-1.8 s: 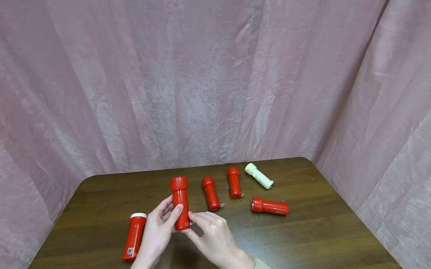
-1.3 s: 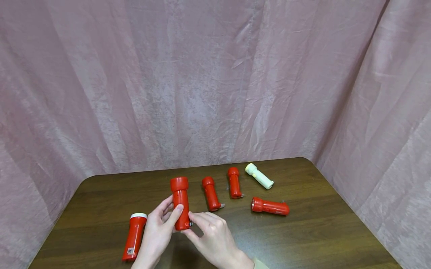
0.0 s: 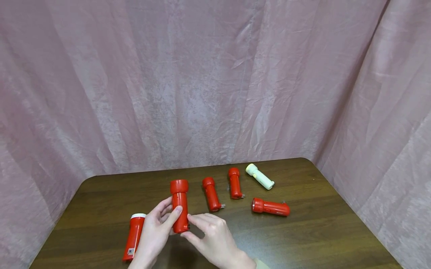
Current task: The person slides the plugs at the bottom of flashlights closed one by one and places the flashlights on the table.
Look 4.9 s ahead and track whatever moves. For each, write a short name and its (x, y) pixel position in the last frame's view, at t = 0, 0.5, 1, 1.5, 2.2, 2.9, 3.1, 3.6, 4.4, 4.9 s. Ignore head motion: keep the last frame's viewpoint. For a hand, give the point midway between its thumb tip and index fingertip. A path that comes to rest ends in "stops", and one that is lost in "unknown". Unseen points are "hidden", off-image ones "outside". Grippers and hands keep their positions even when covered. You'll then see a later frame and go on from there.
red flashlight: (180, 205) (177, 206) (173, 206) (168, 209) (168, 221) (165, 232) stops
left hand: (178, 201) (175, 201) (171, 202) (167, 206) (166, 218) (165, 228) stops
right hand: (182, 224) (180, 223) (174, 223) (168, 226) (168, 239) (170, 251) stops

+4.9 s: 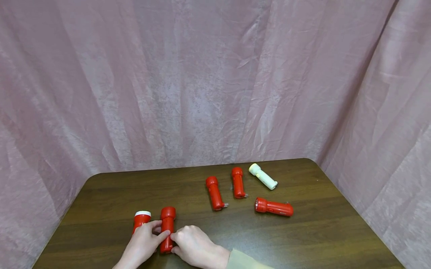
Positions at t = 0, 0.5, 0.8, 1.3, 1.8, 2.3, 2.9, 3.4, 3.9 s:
left hand: (166, 226) (166, 226) (165, 225) (164, 218) (173, 215) (185, 214) (196, 212) (204, 206) (210, 198)
right hand: (174, 247) (174, 248) (171, 247) (178, 237) (192, 228) (207, 223) (219, 221) (225, 217) (225, 212)

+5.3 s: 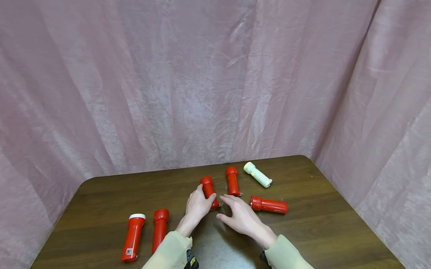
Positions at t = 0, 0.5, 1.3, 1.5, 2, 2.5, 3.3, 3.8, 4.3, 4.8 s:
right hand: (217, 206) (216, 205) (218, 203) (218, 203) (217, 204) (214, 208) (211, 212) stops

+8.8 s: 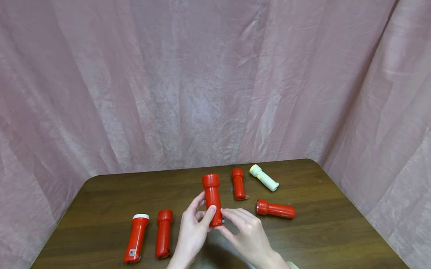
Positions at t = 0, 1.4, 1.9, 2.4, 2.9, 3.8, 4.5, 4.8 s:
red flashlight: (213, 200) (213, 201) (213, 201) (212, 200) (212, 203) (200, 219) (195, 224) (194, 227)
left hand: (209, 198) (210, 199) (209, 198) (210, 198) (208, 201) (197, 216) (193, 221) (191, 225)
right hand: (216, 219) (214, 218) (214, 219) (214, 214) (213, 219) (202, 233) (196, 237) (195, 242)

